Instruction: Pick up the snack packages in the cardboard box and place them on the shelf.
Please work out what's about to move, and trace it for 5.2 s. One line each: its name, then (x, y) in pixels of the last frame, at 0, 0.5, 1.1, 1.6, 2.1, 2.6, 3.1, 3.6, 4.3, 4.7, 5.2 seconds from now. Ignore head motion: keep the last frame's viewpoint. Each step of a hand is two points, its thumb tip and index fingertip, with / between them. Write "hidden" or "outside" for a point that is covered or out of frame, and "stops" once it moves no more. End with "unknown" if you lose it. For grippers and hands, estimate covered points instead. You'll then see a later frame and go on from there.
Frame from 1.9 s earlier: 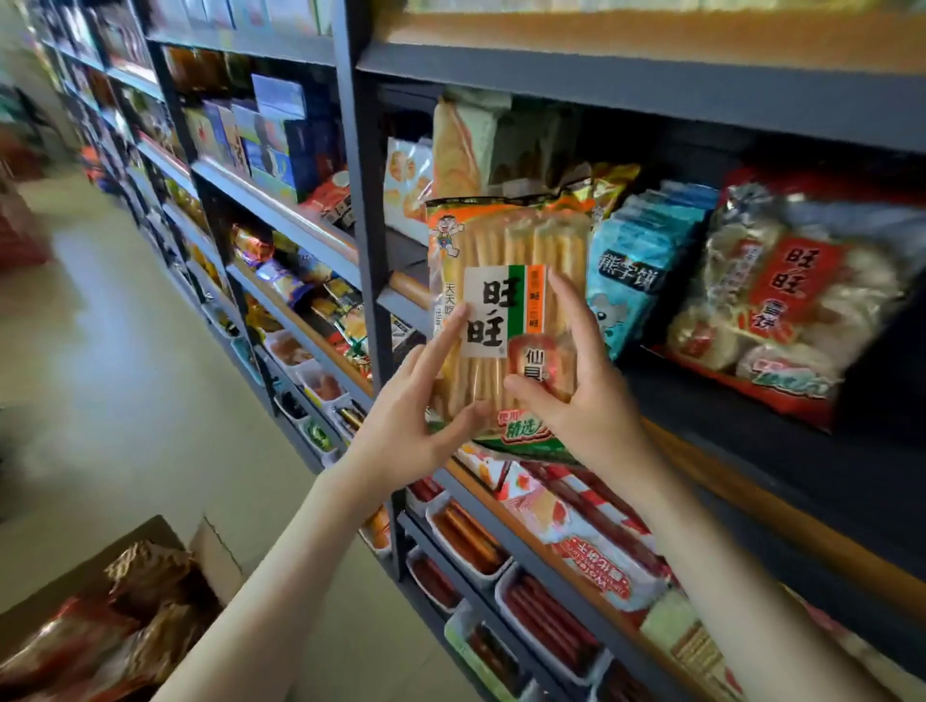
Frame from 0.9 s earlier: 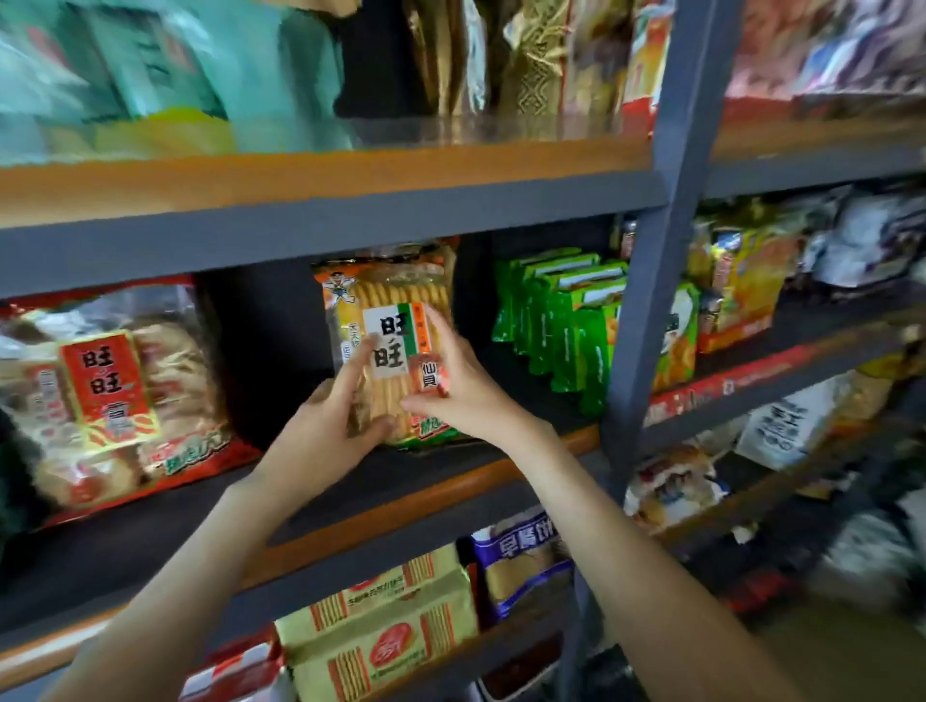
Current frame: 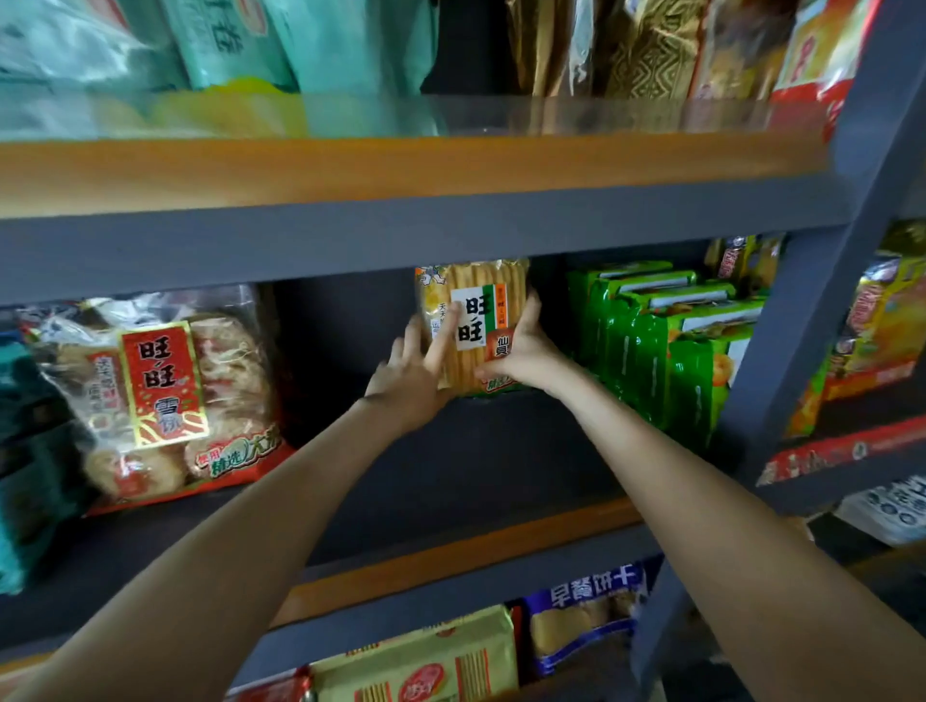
left hand: (463, 387)/(449, 299) (465, 384)/(453, 295) (466, 383)/(466, 303) (470, 378)/(468, 295) (259, 517)/(258, 468) outside unknown
right hand: (471, 375)/(533, 287) (469, 356)/(514, 296) (480, 364)/(521, 251) (488, 360)/(492, 278) (268, 505)/(243, 464) outside unknown

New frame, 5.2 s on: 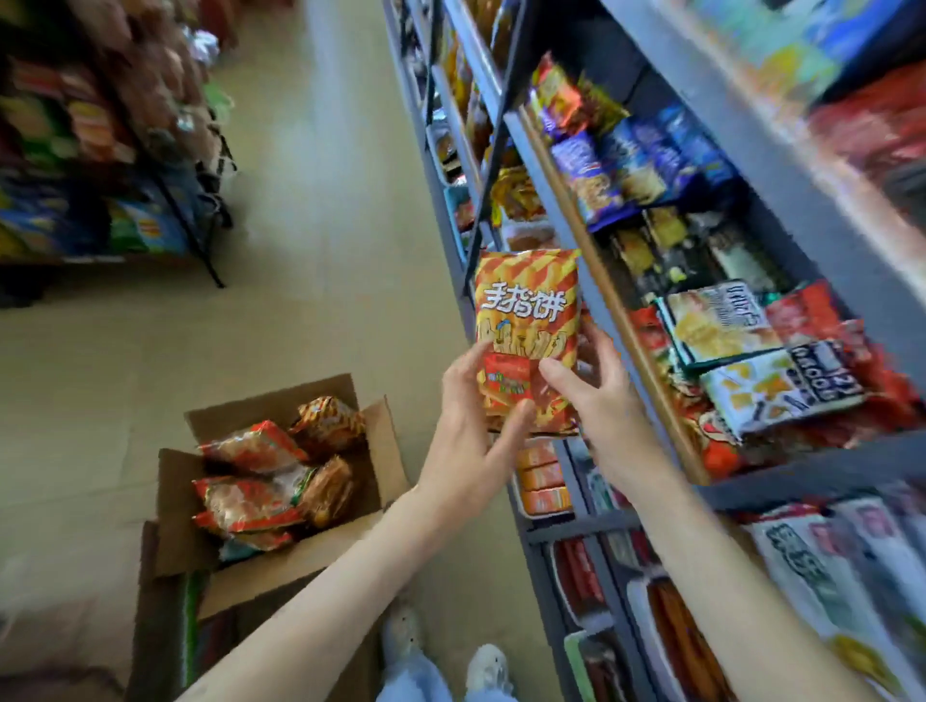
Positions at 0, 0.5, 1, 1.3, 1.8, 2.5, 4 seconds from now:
yellow and red striped finger biscuit bag: (527, 340) outside hidden hidden outside outside hidden
left hand: (537, 397)/(496, 334) outside unknown
right hand: (538, 356)/(562, 308) outside unknown

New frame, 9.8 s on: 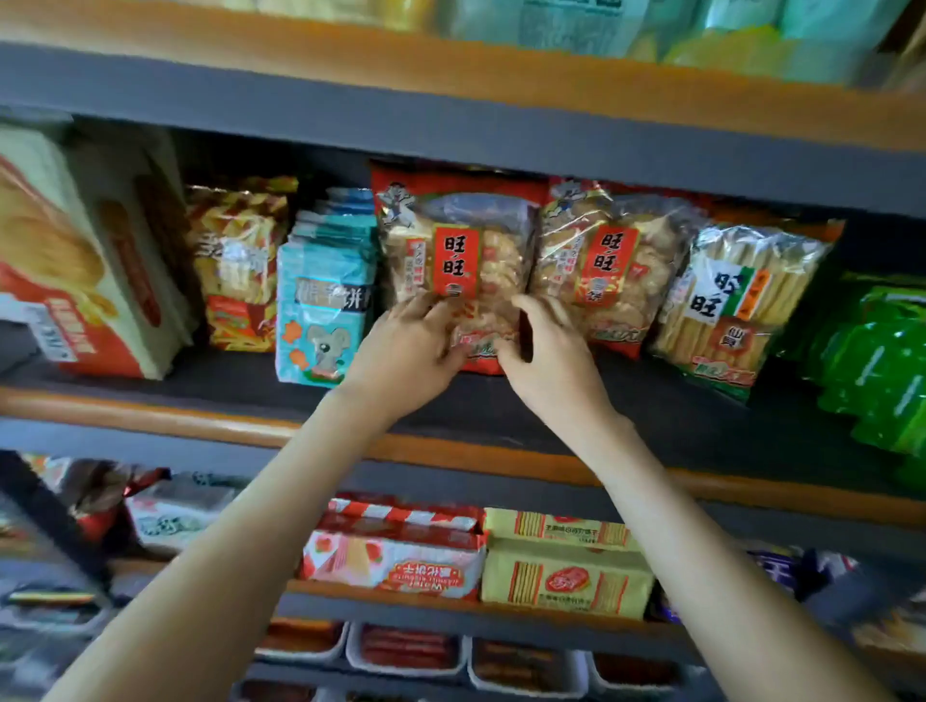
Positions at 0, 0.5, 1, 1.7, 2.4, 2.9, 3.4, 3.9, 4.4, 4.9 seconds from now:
red snow rice cracker bag: hidden outside outside outside outside outside outside (310, 334) (665, 323) (613, 298)
left hand: (468, 340)/(458, 296) outside outside outside outside outside outside (312, 445)/(167, 379) (577, 391)/(574, 279) (562, 352)/(585, 265)
right hand: (497, 332)/(510, 287) outside outside outside outside outside outside/(83, 356) (367, 421)/(444, 295) (632, 394)/(702, 335) (618, 345)/(677, 248)

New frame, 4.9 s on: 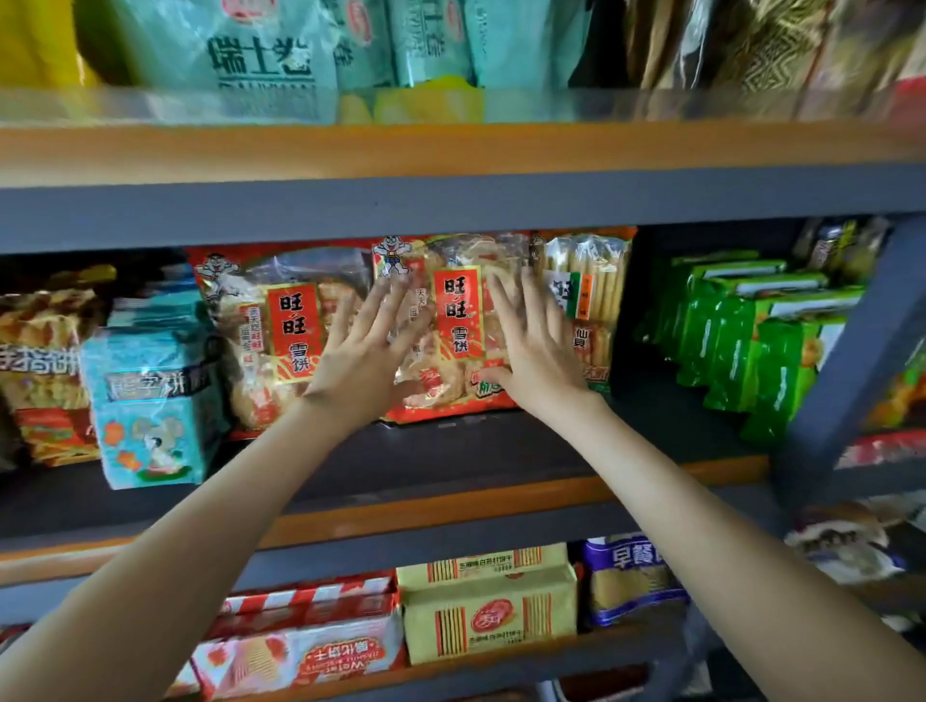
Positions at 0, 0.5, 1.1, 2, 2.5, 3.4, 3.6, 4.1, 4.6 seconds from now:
red snow rice cracker bag: (456, 326) (447, 321) (336, 409) stops
left hand: (428, 386)/(426, 299) (434, 374)/(431, 295) (81, 655)/(104, 615) unknown
right hand: (477, 368)/(500, 268) (484, 371)/(475, 294) (92, 629)/(60, 606) outside outside outside outside unknown

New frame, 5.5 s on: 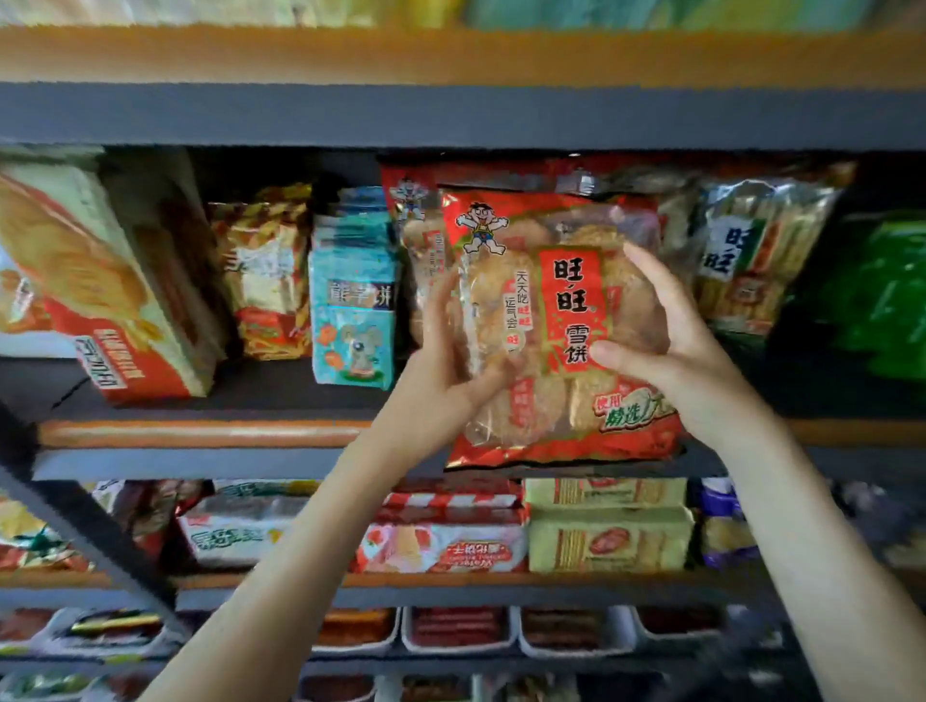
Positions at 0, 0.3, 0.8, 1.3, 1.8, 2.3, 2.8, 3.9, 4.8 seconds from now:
red snow rice cracker bag: (561, 326) (669, 272) (685, 270) (672, 276) hidden hidden hidden hidden hidden
left hand: (522, 353)/(464, 266) (618, 303)/(565, 218) (631, 308)/(628, 256) (507, 377)/(502, 332) outside outside outside outside outside
right hand: (583, 347)/(622, 239) (677, 292)/(727, 193) (652, 341)/(712, 224) (528, 407)/(536, 335) outside outside outside outside outside

